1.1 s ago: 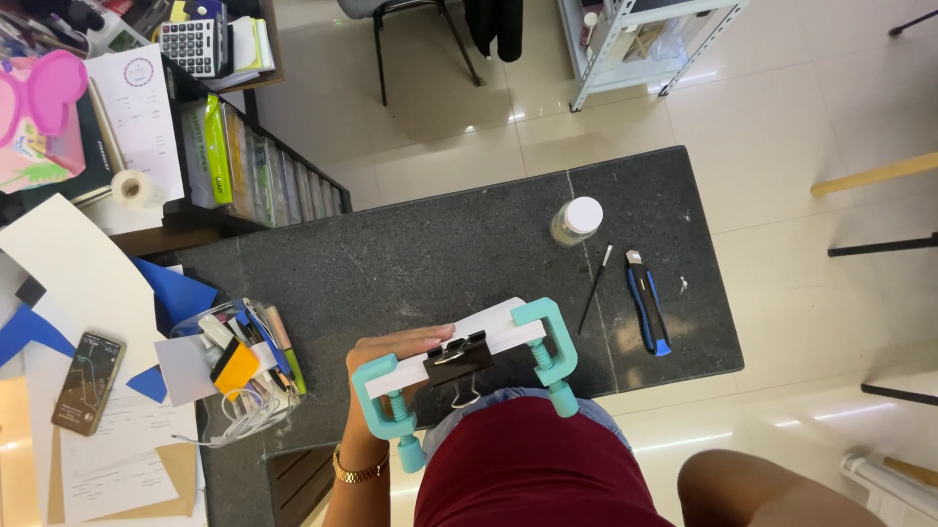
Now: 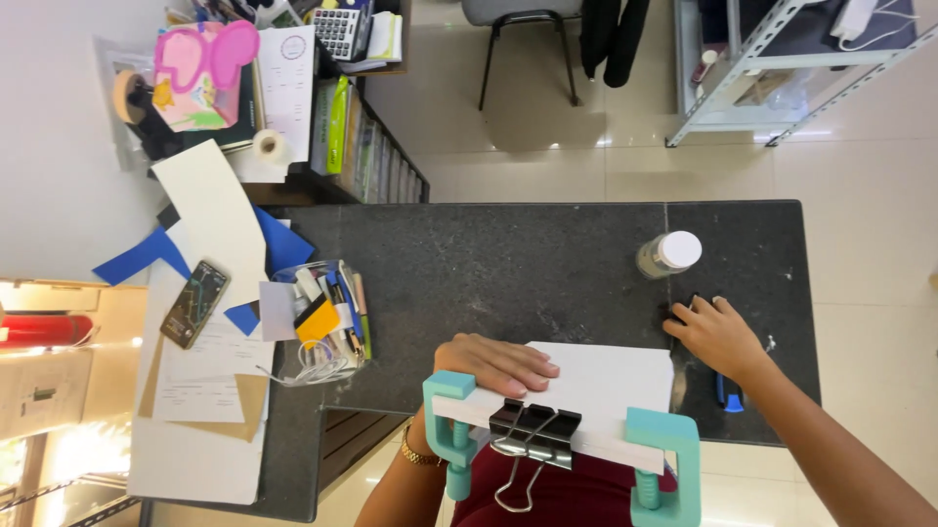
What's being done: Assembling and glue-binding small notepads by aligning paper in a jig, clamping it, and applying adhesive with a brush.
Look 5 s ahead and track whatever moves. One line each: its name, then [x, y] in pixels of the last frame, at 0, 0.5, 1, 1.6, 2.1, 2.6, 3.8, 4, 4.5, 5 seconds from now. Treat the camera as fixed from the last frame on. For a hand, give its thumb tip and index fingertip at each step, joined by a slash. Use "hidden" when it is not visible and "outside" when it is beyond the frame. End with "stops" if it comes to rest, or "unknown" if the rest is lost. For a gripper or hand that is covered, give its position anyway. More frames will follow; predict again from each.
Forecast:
white paper stack with teal clamps and black binder clip: [575, 407] [556, 422] [579, 404] [581, 419] [580, 416] [582, 413] [580, 408] [580, 406] [529, 376] [533, 372]
thin black paintbrush: [682, 325] [701, 321] outside outside [869, 521] outside [915, 520] [905, 503] [768, 320] [681, 312]
left hand: [482, 405]/[523, 393] [470, 424]/[508, 408] [500, 432]/[538, 424] [558, 456]/[562, 453] [555, 450]/[564, 448] [543, 442]/[566, 442] [549, 445]/[560, 434] [546, 442]/[559, 433] [446, 420]/[494, 402] [463, 396]/[501, 387]
right hand: [690, 330]/[665, 323] [706, 318]/[699, 305] outside/[906, 521] outside/[823, 519] outside/[787, 507] outside/[812, 514] [827, 526]/[807, 503] [834, 524]/[814, 494] [757, 306]/[747, 298] [695, 306]/[686, 294]

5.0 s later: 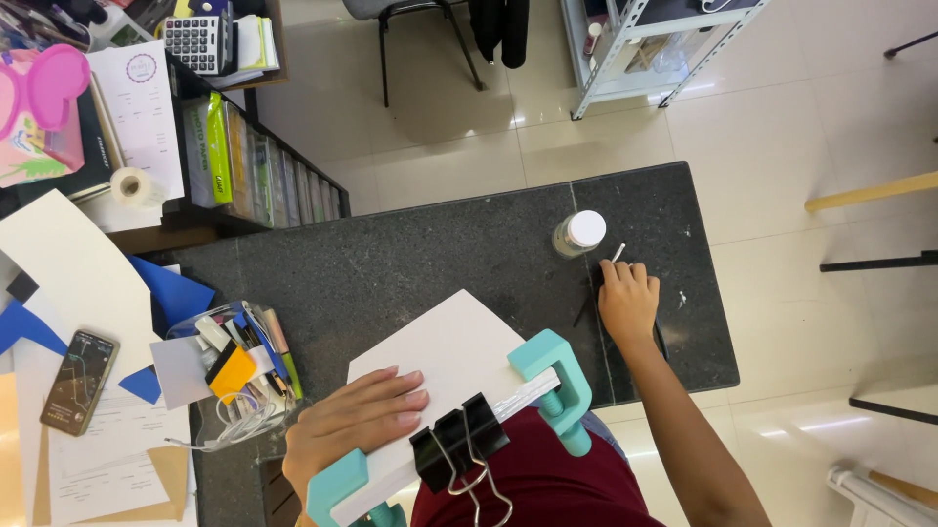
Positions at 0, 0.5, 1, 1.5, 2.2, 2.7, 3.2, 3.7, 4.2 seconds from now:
white paper stack with teal clamps and black binder clip: [447, 392] [455, 405] [508, 434] [517, 435] [522, 434] [586, 407] [605, 415] [604, 400] [621, 408]
left hand: [373, 439]/[418, 415] [376, 448]/[434, 434] [420, 491]/[476, 477] [386, 508]/[488, 493] [422, 496]/[493, 484] [527, 470]/[563, 434] [561, 477]/[593, 449] [621, 473]/[629, 417] [588, 432]/[604, 410]
right hand: [614, 273]/[604, 263] [625, 274]/[622, 259] [613, 448]/[591, 418] [645, 472]/[612, 452] [651, 472]/[615, 449] [699, 428]/[672, 385] [681, 410]/[660, 400] [711, 401]/[664, 388] [736, 415]/[680, 397]

